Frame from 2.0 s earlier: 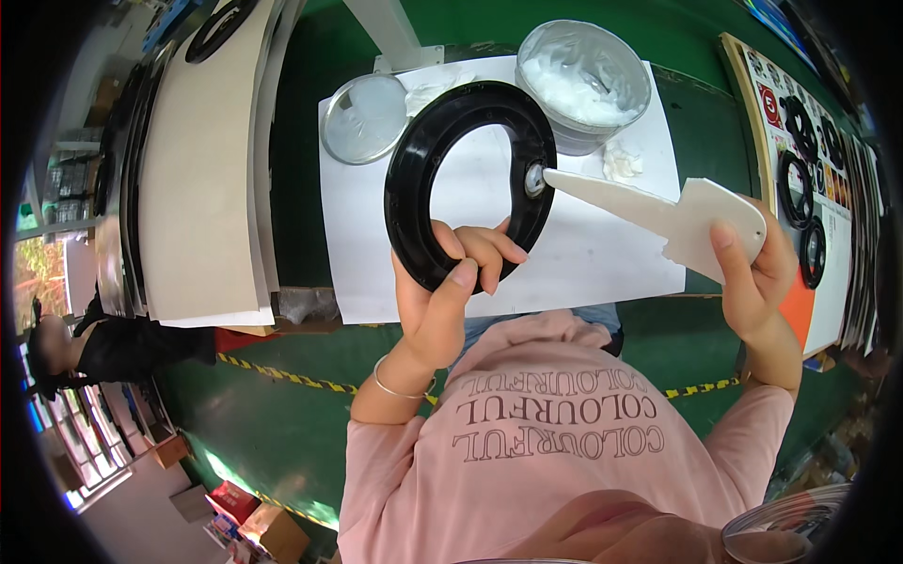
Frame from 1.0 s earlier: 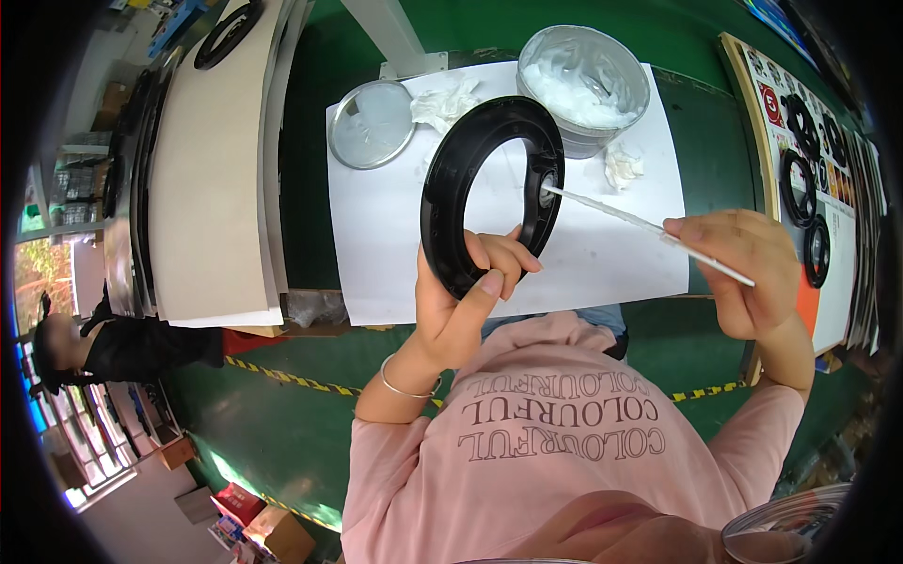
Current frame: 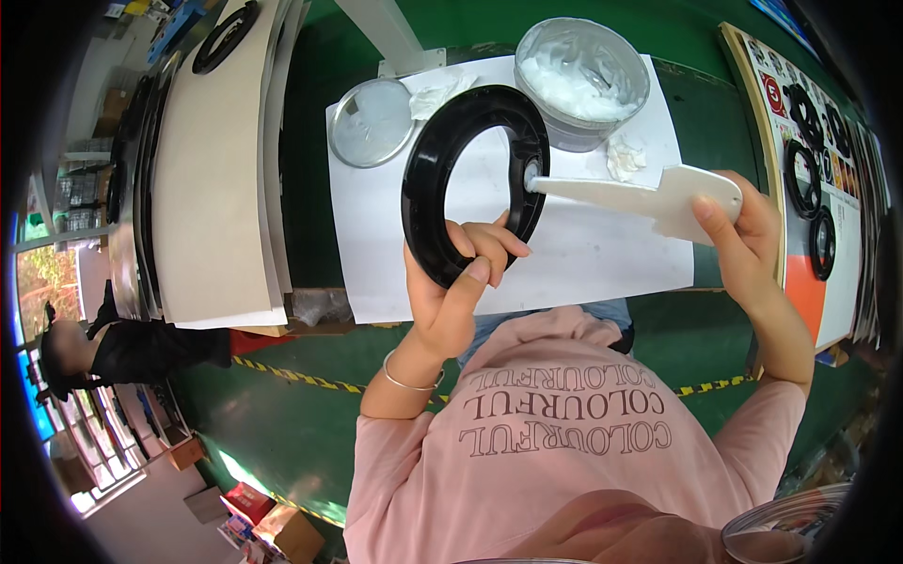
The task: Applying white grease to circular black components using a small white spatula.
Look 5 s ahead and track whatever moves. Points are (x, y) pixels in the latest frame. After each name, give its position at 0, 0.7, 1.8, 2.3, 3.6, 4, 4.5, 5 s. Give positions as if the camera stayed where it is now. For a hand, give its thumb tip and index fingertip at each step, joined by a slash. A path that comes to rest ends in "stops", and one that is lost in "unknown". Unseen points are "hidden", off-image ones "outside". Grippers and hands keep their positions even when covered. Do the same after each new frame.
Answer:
white plastic spatula: (652, 199) (675, 111) (633, 227) (709, 102) (701, 136) (671, 197) (635, 232) (658, 209)
left hand: (481, 257)/(465, 264) (434, 228)/(435, 202) (435, 219)/(440, 196) (449, 233)/(446, 210) (441, 215)/(444, 190) (453, 215)/(454, 190) unknown
right hand: (697, 210)/(688, 192) (714, 156)/(707, 136) (689, 274)/(680, 263) (745, 114)/(743, 87) (759, 130)/(750, 106) (733, 209)/(731, 181) (697, 273)/(688, 266) (718, 246)/(708, 226)

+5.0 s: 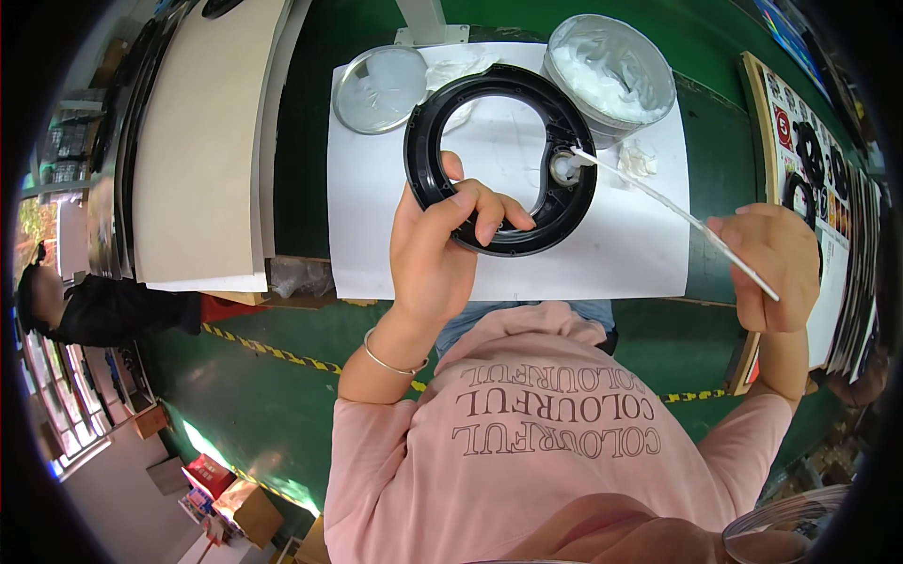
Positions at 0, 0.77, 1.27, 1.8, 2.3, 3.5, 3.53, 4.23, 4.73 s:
black plastic ring: (501, 161) (490, 160) (484, 159) (476, 158) hidden (459, 161) (460, 161) (485, 162) (485, 160)
white plastic spatula: (677, 216) (692, 188) (672, 168) (721, 159) (703, 141) (714, 174) (721, 171) (654, 211) (652, 217)
right hand: (728, 260)/(726, 239) (758, 200)/(749, 168) (703, 222)/(696, 203) (763, 188)/(750, 167) (739, 161)/(719, 146) (737, 214)/(729, 194) (744, 219)/(737, 199) (713, 253)/(710, 235) (707, 247)/(702, 231)

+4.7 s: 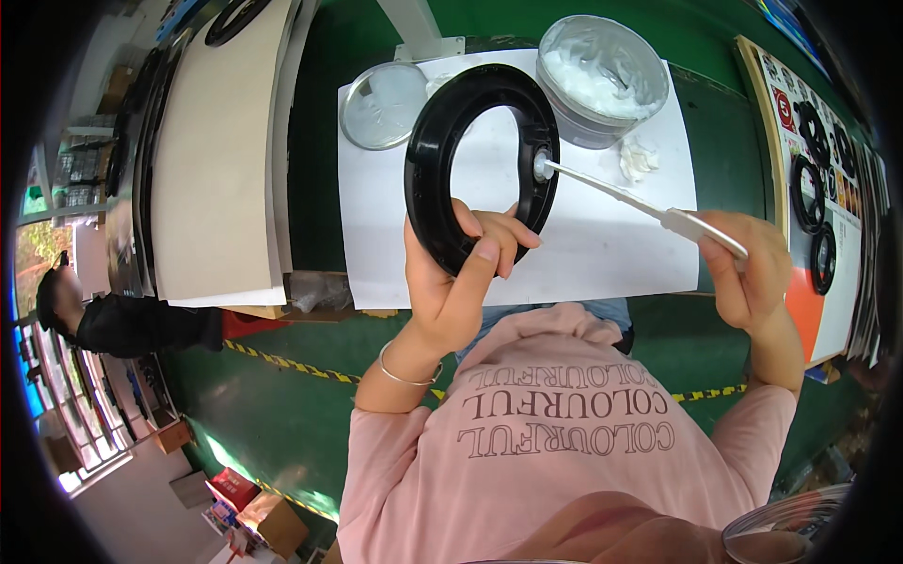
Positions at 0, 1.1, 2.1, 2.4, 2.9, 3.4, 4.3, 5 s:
black plastic ring: (483, 169) (476, 170) (467, 144) (474, 153) (498, 157) (514, 151) (490, 152) (493, 150)
white plastic spatula: (652, 211) (652, 179) (731, 192) (673, 177) (671, 165) (656, 167) (683, 187) (673, 182)
left hand: (487, 239)/(474, 223) (468, 227)/(457, 210) (452, 201)/(444, 184) (480, 224)/(470, 210) (506, 224)/(496, 209) (514, 209)/(506, 195) (467, 198)/(464, 171) (478, 204)/(467, 184)
right hand: (710, 238)/(703, 221) (692, 182)/(670, 161) (789, 220)/(788, 192) (733, 181)/(724, 153) (723, 166)/(715, 137) (698, 186)/(685, 161) (745, 215)/(739, 191) (730, 186)/(720, 156)

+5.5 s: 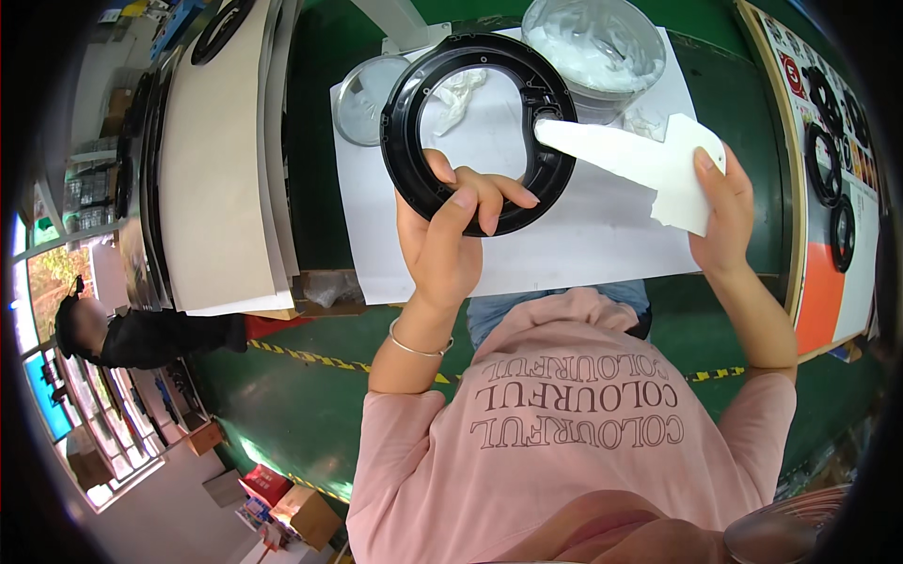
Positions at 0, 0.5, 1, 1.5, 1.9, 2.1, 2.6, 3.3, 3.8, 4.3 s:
white plastic spatula: (643, 161) (682, 95) (751, 157) (652, 168) (662, 170) (668, 174) (629, 208) (629, 196) (630, 203) (704, 188)
left hand: (465, 193)/(457, 172) (427, 193)/(425, 168) (447, 194)/(442, 173) (455, 210)/(447, 193) (466, 214)/(454, 196) (460, 214)/(447, 197) (448, 207)/(442, 185) (446, 203)/(442, 182) (444, 205)/(437, 184) (435, 206)/(428, 183)
right hand: (701, 155)/(681, 132) (733, 143)/(720, 116) (797, 184)/(785, 158) (718, 157)/(692, 140) (732, 163)/(707, 139) (732, 165)/(708, 141) (680, 274)/(677, 258) (677, 270)/(676, 253) (681, 275)/(678, 255) (769, 213)/(763, 170)

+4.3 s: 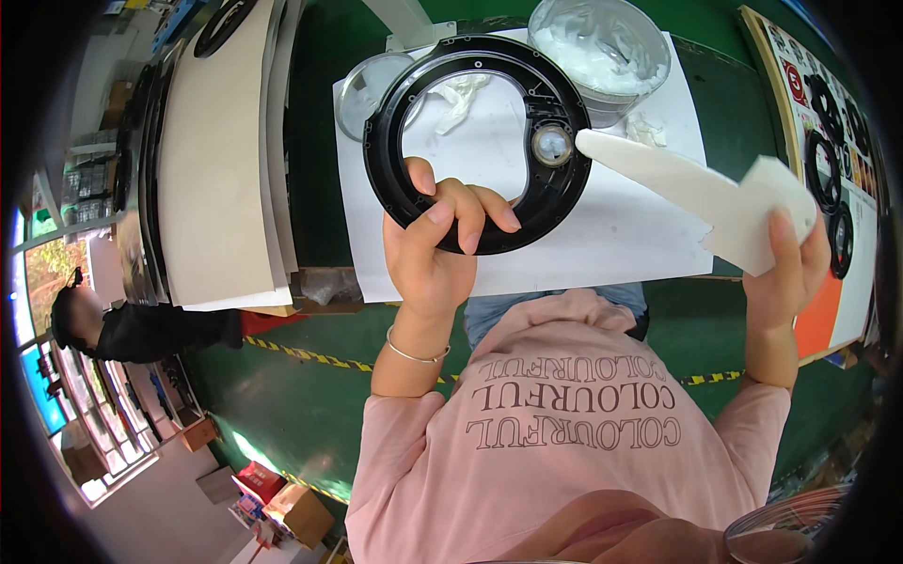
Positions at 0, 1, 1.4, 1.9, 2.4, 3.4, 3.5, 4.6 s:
black plastic ring: (477, 144) (494, 148) (492, 147) (489, 142) (493, 143) (477, 151) (479, 150) (830, 304)
white plastic spatula: (705, 195) (682, 180) (689, 181) (714, 171) (698, 196) (748, 86) (747, 77) (702, 36)
left hand: (440, 207)/(432, 184) (476, 219)/(462, 201) (474, 217)/(460, 198) (465, 211)/(457, 188) (462, 209)/(456, 186) (413, 199)/(413, 170) (413, 198)/(414, 168) (842, 303)/(840, 298)
right hand: (769, 221)/(764, 179) (752, 179)/(738, 146) (758, 176)/(745, 149) (781, 182)/(768, 152) (755, 232)/(756, 203) (794, 138)/(799, 114) (788, 130)/(793, 108) (706, 67)/(715, 59)

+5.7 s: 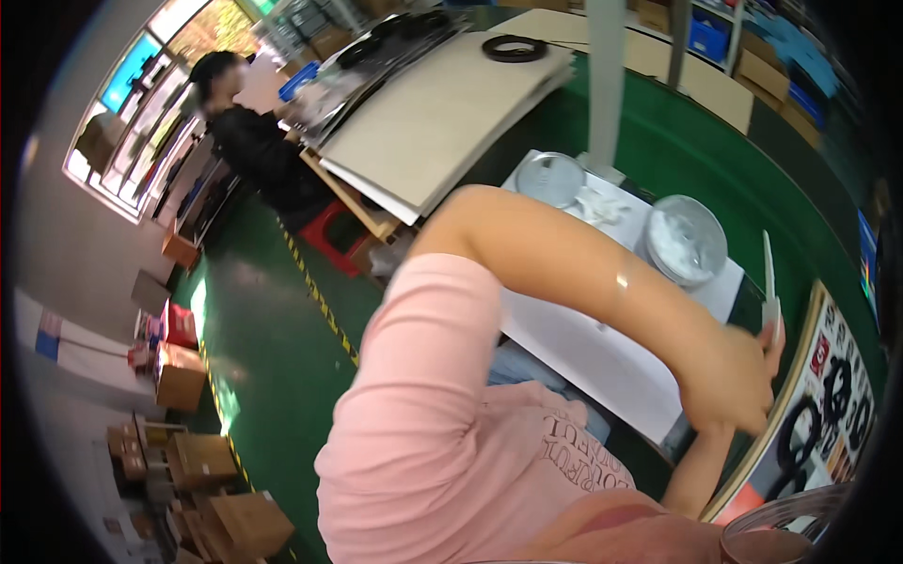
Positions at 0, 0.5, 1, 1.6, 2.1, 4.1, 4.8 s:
white plastic spatula: (770, 289) (788, 310) (783, 313) (770, 295) (725, 247) (664, 336) (692, 311)
black plastic ring: (514, 49) (514, 49) (509, 54) (506, 176) (569, 258) hidden (596, 244)
left hand: (718, 423)/(736, 418) (451, 66)/(453, 67) (494, 47)/(483, 49) (449, 192)/(461, 174) (537, 284)/(535, 268) unknown
right hand: (769, 323)/(776, 314) (781, 340)/(789, 338) (781, 344)/(788, 341) (794, 325)/(801, 317) (744, 228)/(747, 229) (678, 391)/(666, 373) (716, 365)/(717, 342)

